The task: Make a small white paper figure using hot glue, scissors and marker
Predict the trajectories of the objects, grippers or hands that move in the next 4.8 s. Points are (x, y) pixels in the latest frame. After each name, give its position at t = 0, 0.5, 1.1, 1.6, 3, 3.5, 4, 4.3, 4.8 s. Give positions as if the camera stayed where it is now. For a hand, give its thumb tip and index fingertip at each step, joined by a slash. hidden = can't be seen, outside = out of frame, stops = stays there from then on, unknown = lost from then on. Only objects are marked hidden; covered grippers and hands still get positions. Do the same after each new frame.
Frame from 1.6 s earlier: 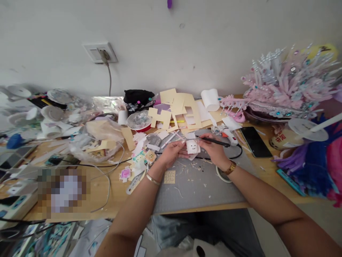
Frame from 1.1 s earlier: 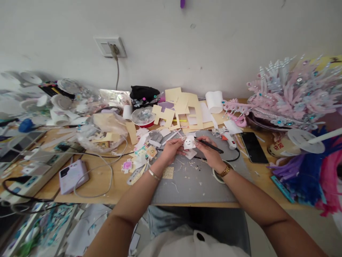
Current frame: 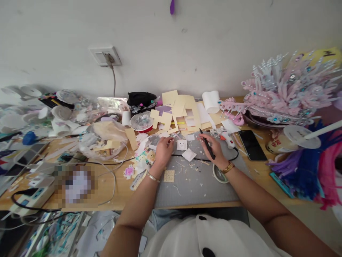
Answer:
white-handled scissors: (219, 171) (219, 171) (219, 171) (221, 163) (228, 175) (204, 132) (192, 118) (191, 114) (191, 114)
left hand: (172, 141)/(174, 138) (168, 138)/(169, 135) (173, 130)/(173, 128) (169, 138)/(170, 136) (177, 127)/(173, 127) (181, 124)/(178, 128) unknown
right hand: (202, 141)/(198, 137) (212, 144)/(201, 142) (251, 147)/(247, 143) (226, 173)/(225, 161) (219, 188)/(212, 169) (196, 131)/(195, 136) (188, 120)/(192, 121) stops

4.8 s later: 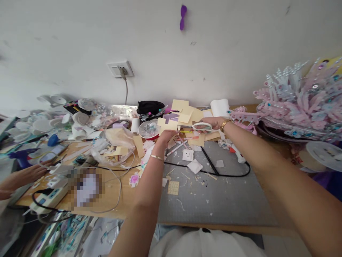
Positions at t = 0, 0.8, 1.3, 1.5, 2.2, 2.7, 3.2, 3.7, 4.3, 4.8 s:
white-handled scissors: (197, 126) (197, 127) (217, 149) (220, 154) (227, 157) (220, 180) (219, 178) (218, 177) (217, 176) (220, 179)
large pale yellow card sheet with cutouts: (191, 117) (194, 118) (197, 123) stops
small pale yellow card piece: hidden hidden (191, 152) (204, 155) (202, 153) (200, 154) (200, 156) (200, 157) (200, 156) (204, 157)
left hand: (181, 132)/(179, 133) (181, 130)/(178, 132) (194, 143)/(192, 142) (205, 148)/(201, 149) (205, 152)/(202, 157) (199, 151)/(197, 159) (200, 153)/(198, 162) (197, 153)/(197, 162) (197, 153)/(196, 162) (201, 154)/(199, 162)
right hand: (193, 131)/(199, 132) (198, 134)/(199, 132) (210, 154)/(210, 144) (207, 158)/(211, 149) (214, 158)/(215, 155) (211, 187)/(211, 182) (208, 179)/(207, 177) (207, 178)/(208, 177) (207, 179)/(209, 178) (209, 179)/(210, 179)

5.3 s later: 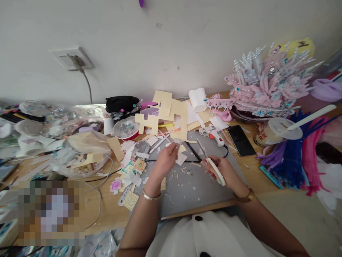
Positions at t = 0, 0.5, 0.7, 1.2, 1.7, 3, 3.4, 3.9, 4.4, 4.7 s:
white-handled scissors: (211, 163) (221, 164) (222, 165) (222, 166) (222, 167) (199, 160) (199, 160) (198, 161) (199, 161) (209, 152)
small pale yellow card piece: (181, 149) (163, 154) (155, 156) (136, 161) stops
narrow pale yellow card strip: (191, 141) (191, 141) (191, 141) (191, 141) (191, 141) (176, 144) (177, 147) (178, 148) (178, 149) (169, 145)
left hand: (177, 147)/(178, 152) (137, 154)/(141, 152) (150, 143)/(157, 144) (170, 143)/(170, 139) (181, 140)/(184, 142) (173, 150)/(170, 147) (175, 152)/(172, 150) (176, 153)/(172, 151) (176, 153)/(173, 151) (173, 148)/(170, 147)
right hand: (201, 163)/(203, 163) (210, 162)/(212, 160) (211, 165)/(213, 162) (212, 165)/(213, 162) (212, 165)/(213, 162) (192, 164)/(190, 163) (192, 169)/(189, 163) (191, 171)/(189, 164) (191, 167)/(192, 164) (207, 154)/(208, 148)

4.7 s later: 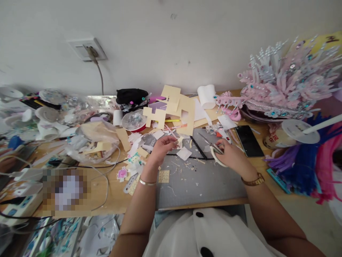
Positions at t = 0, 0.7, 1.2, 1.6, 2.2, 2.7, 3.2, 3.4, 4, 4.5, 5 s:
white-handled scissors: (214, 150) (214, 152) (215, 150) (215, 150) (215, 150) (215, 150) (215, 150) (213, 149) (215, 145) (212, 149) (211, 158)
white hot glue gun with orange trigger: (222, 133) (222, 133) (222, 132) (228, 125) (226, 126) (224, 127) (226, 128) (225, 133) stops
narrow pale yellow card strip: (175, 140) (178, 138) (180, 138) (183, 139) (179, 138) (179, 137) (176, 137) (173, 135) (172, 136) (179, 145) (185, 152)
left hand: (179, 143)/(177, 142) (180, 140)/(177, 138) (182, 141)/(179, 138) (182, 141)/(179, 139) (182, 140)/(175, 136) (178, 138)/(175, 139) (181, 139)/(180, 139) (173, 135)/(171, 136) (175, 137)/(170, 138) (186, 146)/(182, 149) (188, 156)/(182, 159)
right hand: (212, 151)/(214, 146) (214, 148)/(214, 147) (215, 137)/(227, 129) (222, 133)/(234, 123) (217, 135)/(230, 119) (215, 137)/(228, 120) (221, 136)/(232, 126) (220, 155)/(218, 143) (219, 154)/(214, 138) (207, 155)/(203, 144) (207, 161)/(203, 156)

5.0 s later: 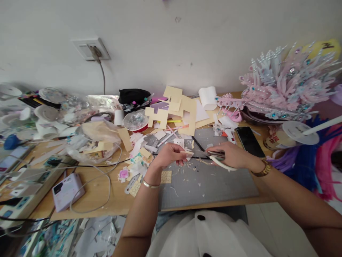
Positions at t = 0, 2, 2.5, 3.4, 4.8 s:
white-handled scissors: (214, 158) (222, 174) stops
narrow pale yellow card strip: (189, 152) (182, 148) (182, 140) (193, 139) (194, 140)
left hand: (192, 156)/(186, 159) (184, 142)/(182, 150) (184, 137)/(178, 139) (195, 142)/(191, 144) (194, 142)/(192, 144)
right hand: (210, 161)/(206, 157) (229, 177)/(221, 172) (223, 139)/(232, 136) (217, 137)/(227, 126) (218, 139)/(226, 126)

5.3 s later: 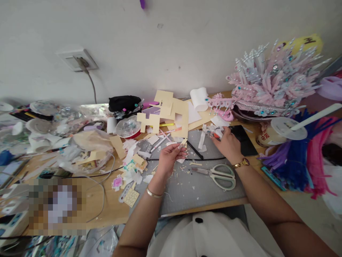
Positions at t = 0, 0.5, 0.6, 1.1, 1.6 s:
narrow pale yellow card strip: (184, 142) (189, 151) (190, 153) (188, 149) (192, 140)
left hand: (184, 146)/(182, 146) (190, 156)/(190, 157) (190, 158)/(190, 159) (187, 157)/(185, 157) (169, 154)/(168, 143)
right hand: (212, 137)/(222, 128) (195, 159)/(192, 156) (192, 160)/(189, 158) (188, 153)/(188, 152) (189, 143)/(191, 143)

